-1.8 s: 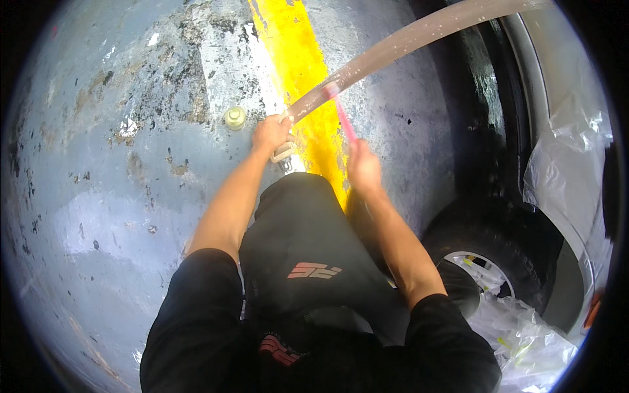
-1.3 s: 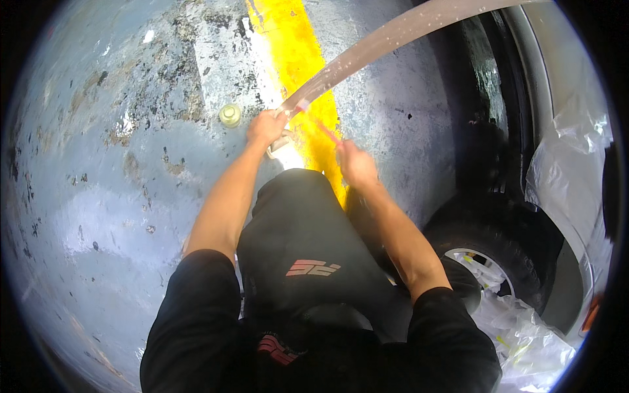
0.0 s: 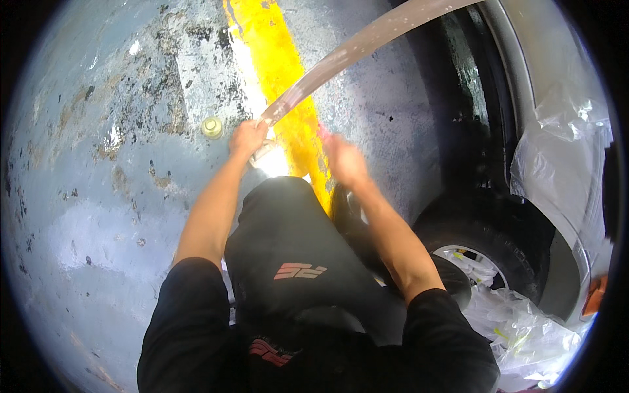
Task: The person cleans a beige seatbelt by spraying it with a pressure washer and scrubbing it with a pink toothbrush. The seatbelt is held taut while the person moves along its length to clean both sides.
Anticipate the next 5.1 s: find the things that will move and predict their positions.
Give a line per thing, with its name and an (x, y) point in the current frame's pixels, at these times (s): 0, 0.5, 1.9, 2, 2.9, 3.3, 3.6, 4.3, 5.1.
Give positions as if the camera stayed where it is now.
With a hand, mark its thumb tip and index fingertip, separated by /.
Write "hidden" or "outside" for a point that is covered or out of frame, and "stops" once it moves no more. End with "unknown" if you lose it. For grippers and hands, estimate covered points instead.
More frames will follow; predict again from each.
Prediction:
beige seatbelt: (334, 63) (330, 78) (301, 95) (295, 101) (296, 113) (297, 120) (295, 118) (290, 118) (291, 108)
pink toothbrush: (318, 128) (302, 68) (300, 129) (278, 150) (274, 161) (279, 166) (284, 160) (307, 135) (326, 107)
left hand: (269, 122)/(262, 127) (275, 156)/(269, 154) (267, 149)/(254, 145) (266, 149)/(253, 146) (270, 163)/(250, 137) (266, 162)/(248, 136) (265, 162)/(246, 138) (261, 161)/(243, 140) (260, 160)/(243, 141)
right hand: (337, 137)/(340, 139) (311, 95)/(307, 103) (310, 145)/(312, 148) (300, 155)/(305, 156) (291, 171)/(287, 181) (301, 168)/(301, 175) (302, 170)/(299, 176) (315, 156)/(310, 162) (328, 132)/(325, 137)

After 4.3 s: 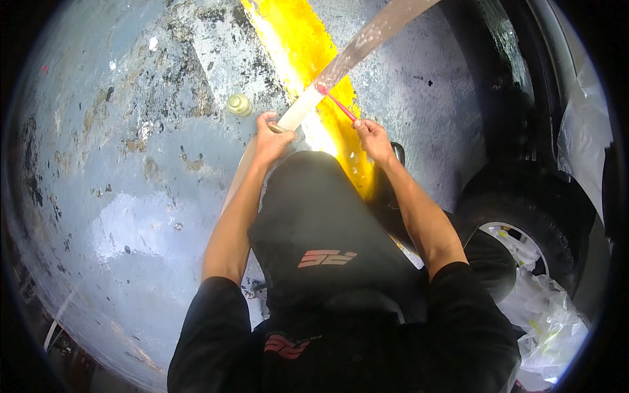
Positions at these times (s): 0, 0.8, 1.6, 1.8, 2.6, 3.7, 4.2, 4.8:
beige seatbelt: (319, 88) (319, 78) (319, 79) (317, 75) (306, 87) (334, 70) (344, 103) (344, 101)
pink toothbrush: (340, 105) (356, 75) (356, 69) (359, 62) (319, 77) (310, 79) (357, 99) (346, 110)
left hand: (293, 136)/(273, 116) (292, 135)/(273, 118) (288, 140)/(272, 121) (278, 133)/(278, 125) (272, 137)/(279, 137) (298, 147)/(291, 140) (302, 149)/(285, 144) (298, 147)/(289, 136)
right hand: (350, 127)/(346, 133) (361, 101)/(359, 106) (372, 89)/(370, 93) (376, 85)/(374, 89) (343, 94)/(342, 93) (299, 103)/(323, 106) (336, 113)/(342, 121) (360, 132)/(363, 134)

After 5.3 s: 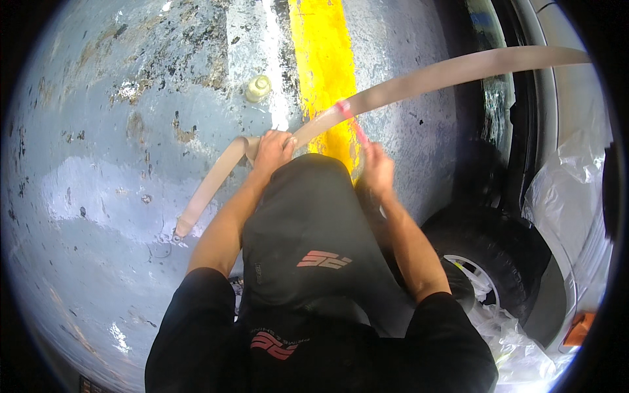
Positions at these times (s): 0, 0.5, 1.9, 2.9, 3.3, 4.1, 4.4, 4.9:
beige seatbelt: (356, 104) (368, 101) (400, 91) (377, 95) (371, 95) (378, 85) (402, 77) (402, 77)
pink toothbrush: (356, 128) (366, 120) (478, 99) (356, 160) (337, 136) (354, 136) (366, 147) (414, 152)
left hand: (293, 142)/(290, 137) (292, 141)/(288, 136) (287, 139)/(283, 136) (289, 139)/(286, 136) (289, 138)/(285, 135) (289, 135)/(283, 124) (240, 211)/(249, 201) (331, 306)/(315, 276)
right hand: (364, 146)/(364, 149) (376, 140)/(376, 145) (473, 128)/(467, 136) (370, 170)/(374, 172) (353, 149)/(356, 151) (371, 152)/(375, 154) (379, 156)/(385, 158) (430, 163)/(432, 166)

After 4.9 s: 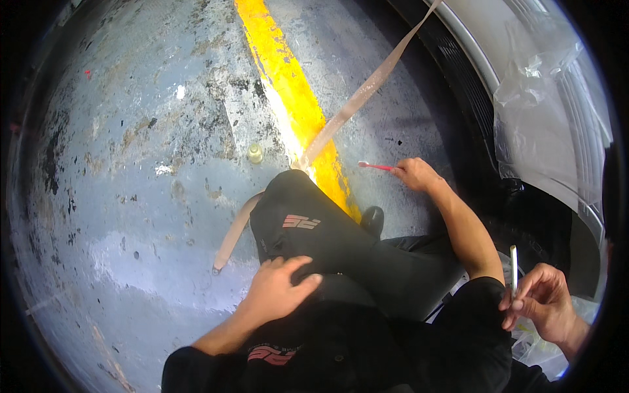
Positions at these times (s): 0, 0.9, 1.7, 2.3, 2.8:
pink toothbrush: (379, 167) (378, 161) (387, 152) (387, 151) (394, 141)
left hand: (312, 280)/(301, 262) (521, 333)/(523, 325) (277, 298)/(260, 287) (340, 306)/(362, 279) (463, 313)/(461, 303)
right hand: (393, 171)/(400, 173) (393, 165)/(400, 168) (404, 159)/(412, 164) (403, 158)/(409, 161) (406, 150)/(410, 153)

